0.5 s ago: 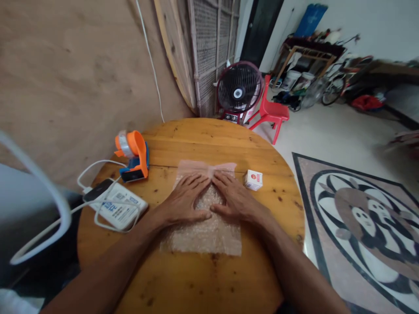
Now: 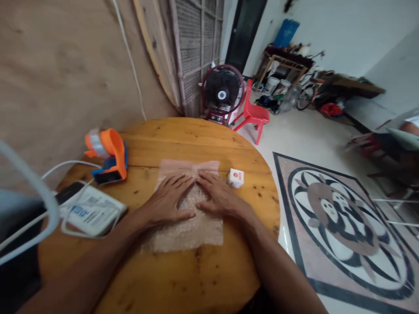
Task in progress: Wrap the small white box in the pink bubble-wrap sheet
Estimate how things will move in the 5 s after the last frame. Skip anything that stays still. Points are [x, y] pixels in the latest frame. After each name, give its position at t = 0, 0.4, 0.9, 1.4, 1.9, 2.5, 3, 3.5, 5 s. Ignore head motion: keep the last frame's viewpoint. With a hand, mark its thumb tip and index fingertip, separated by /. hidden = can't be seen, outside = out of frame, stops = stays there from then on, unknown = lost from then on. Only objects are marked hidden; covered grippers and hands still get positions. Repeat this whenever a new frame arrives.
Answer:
small white box with red logo: [236, 178] [236, 178] [236, 178] [236, 178] [236, 178] [236, 178] [236, 178] [236, 178] [168, 196]
pink bubble-wrap sheet: [189, 207] [190, 205] [190, 205] [185, 203] [179, 201] [179, 203] [187, 201] [186, 201] hidden
right hand: [198, 206]/[195, 179] [199, 182]/[194, 174] [197, 180]/[196, 168] [196, 208]/[196, 189] [188, 216]/[181, 211] [190, 218]/[182, 214] [195, 195]/[192, 181] [194, 202]/[193, 189] [179, 207]/[177, 187]

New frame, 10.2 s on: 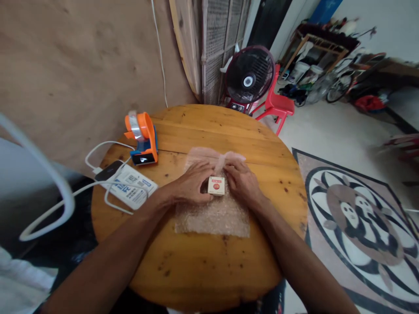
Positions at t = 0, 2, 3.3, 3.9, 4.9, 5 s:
small white box with red logo: [216, 186] [219, 196] stops
pink bubble-wrap sheet: [213, 194] [215, 197] [220, 181] [224, 185] stops
left hand: [211, 198]/[217, 183] [208, 217]/[220, 192] [218, 193]/[215, 196] [217, 190]/[216, 193] stops
right hand: [228, 175]/[221, 171] [224, 172]/[220, 167] [227, 173]/[222, 171] [233, 175]/[231, 185] [229, 182]/[222, 184] [230, 181]/[223, 183]

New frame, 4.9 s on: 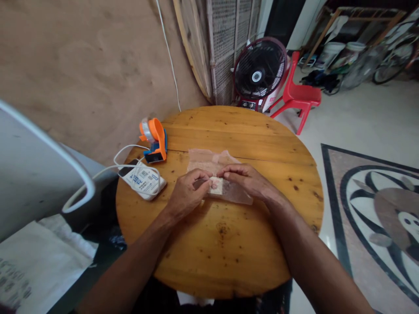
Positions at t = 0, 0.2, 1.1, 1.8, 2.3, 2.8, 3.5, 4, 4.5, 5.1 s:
left hand: [210, 182]/[211, 184] [210, 182]/[210, 185] [209, 184]/[208, 188] [207, 182]/[207, 186] [208, 179]/[208, 182] [209, 178]/[209, 180] [210, 178]/[211, 179] [212, 178]/[212, 177] [201, 175]/[202, 173] [184, 199]/[173, 185]
right hand: [223, 175]/[218, 178] [225, 174]/[220, 176] [225, 184]/[218, 176] [220, 194]/[210, 179] [223, 186]/[213, 175] [225, 180]/[230, 184] [227, 182]/[231, 184] [226, 180]/[221, 180] [218, 186]/[215, 184] [219, 187]/[217, 184]

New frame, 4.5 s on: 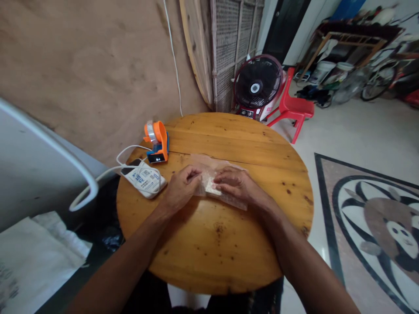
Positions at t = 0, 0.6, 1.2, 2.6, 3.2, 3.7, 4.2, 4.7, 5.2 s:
pink bubble-wrap sheet: [216, 181] [213, 182] [215, 182] [228, 181] [215, 183] [218, 180] [220, 179] [227, 181] [228, 182]
left hand: [201, 176]/[202, 174] [184, 198]/[174, 185] [203, 182]/[196, 187] [217, 186]/[217, 186] [201, 185]/[195, 193] [203, 184]/[200, 191] unknown
right hand: [217, 187]/[214, 185] [217, 187]/[216, 185] [219, 187]/[217, 185] [217, 185]/[215, 177] [217, 187]/[216, 178] [217, 187]/[213, 167] stops

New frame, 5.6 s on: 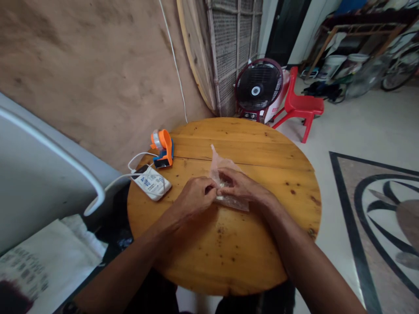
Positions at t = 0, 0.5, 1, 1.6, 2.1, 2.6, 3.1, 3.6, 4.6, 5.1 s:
right hand: [216, 191]/[214, 178] [217, 192]/[216, 180] [218, 192]/[214, 177] [224, 171]/[219, 163] [222, 163]/[223, 160] [224, 162]/[223, 156] [227, 157]/[227, 154] [243, 199]/[250, 188] [235, 192]/[236, 200] [235, 192]/[240, 187]

